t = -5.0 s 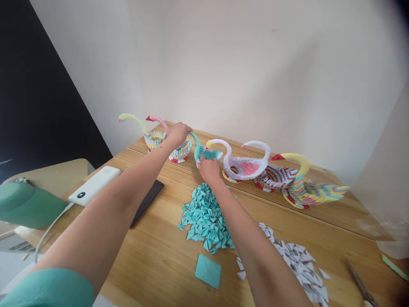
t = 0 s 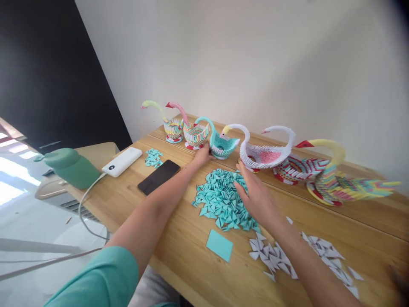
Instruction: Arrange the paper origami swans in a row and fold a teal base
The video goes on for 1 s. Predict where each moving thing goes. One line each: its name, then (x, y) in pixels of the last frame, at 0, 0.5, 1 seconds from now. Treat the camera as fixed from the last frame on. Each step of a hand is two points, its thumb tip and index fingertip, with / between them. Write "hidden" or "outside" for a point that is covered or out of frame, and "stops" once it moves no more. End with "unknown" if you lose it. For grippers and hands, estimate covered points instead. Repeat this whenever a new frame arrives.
left hand: (217, 158)/(214, 146) (189, 153)/(193, 144) (213, 166)/(220, 155)
right hand: (236, 181)/(237, 159) (277, 239)/(282, 226) (283, 238)/(276, 216)

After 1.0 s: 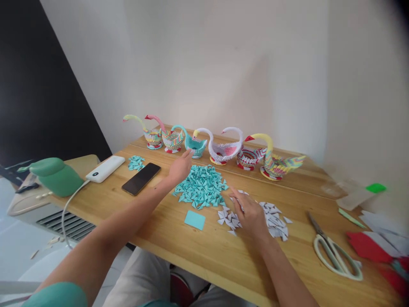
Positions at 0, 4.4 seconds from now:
left hand: (187, 160)/(192, 152) outside
right hand: (235, 199)/(228, 185) (226, 207)/(221, 205)

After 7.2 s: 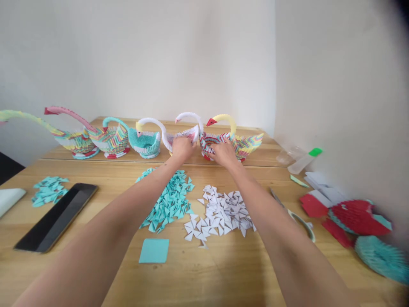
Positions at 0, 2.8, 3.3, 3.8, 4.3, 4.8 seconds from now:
left hand: (194, 142)/(189, 146) (206, 184)/(208, 185) (201, 185)/(205, 184) (199, 185)/(204, 184) (192, 189)/(197, 187) (152, 177)/(159, 175)

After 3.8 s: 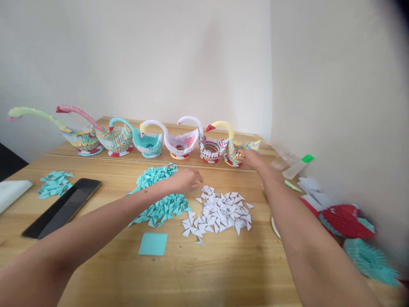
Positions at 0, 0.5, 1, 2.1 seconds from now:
left hand: (197, 185)/(202, 184) (191, 188)/(195, 187) (154, 175)/(160, 173) (164, 151)/(170, 149)
right hand: (237, 158)/(234, 157) (237, 154)/(234, 146) (208, 179)/(202, 173) (200, 141)/(197, 134)

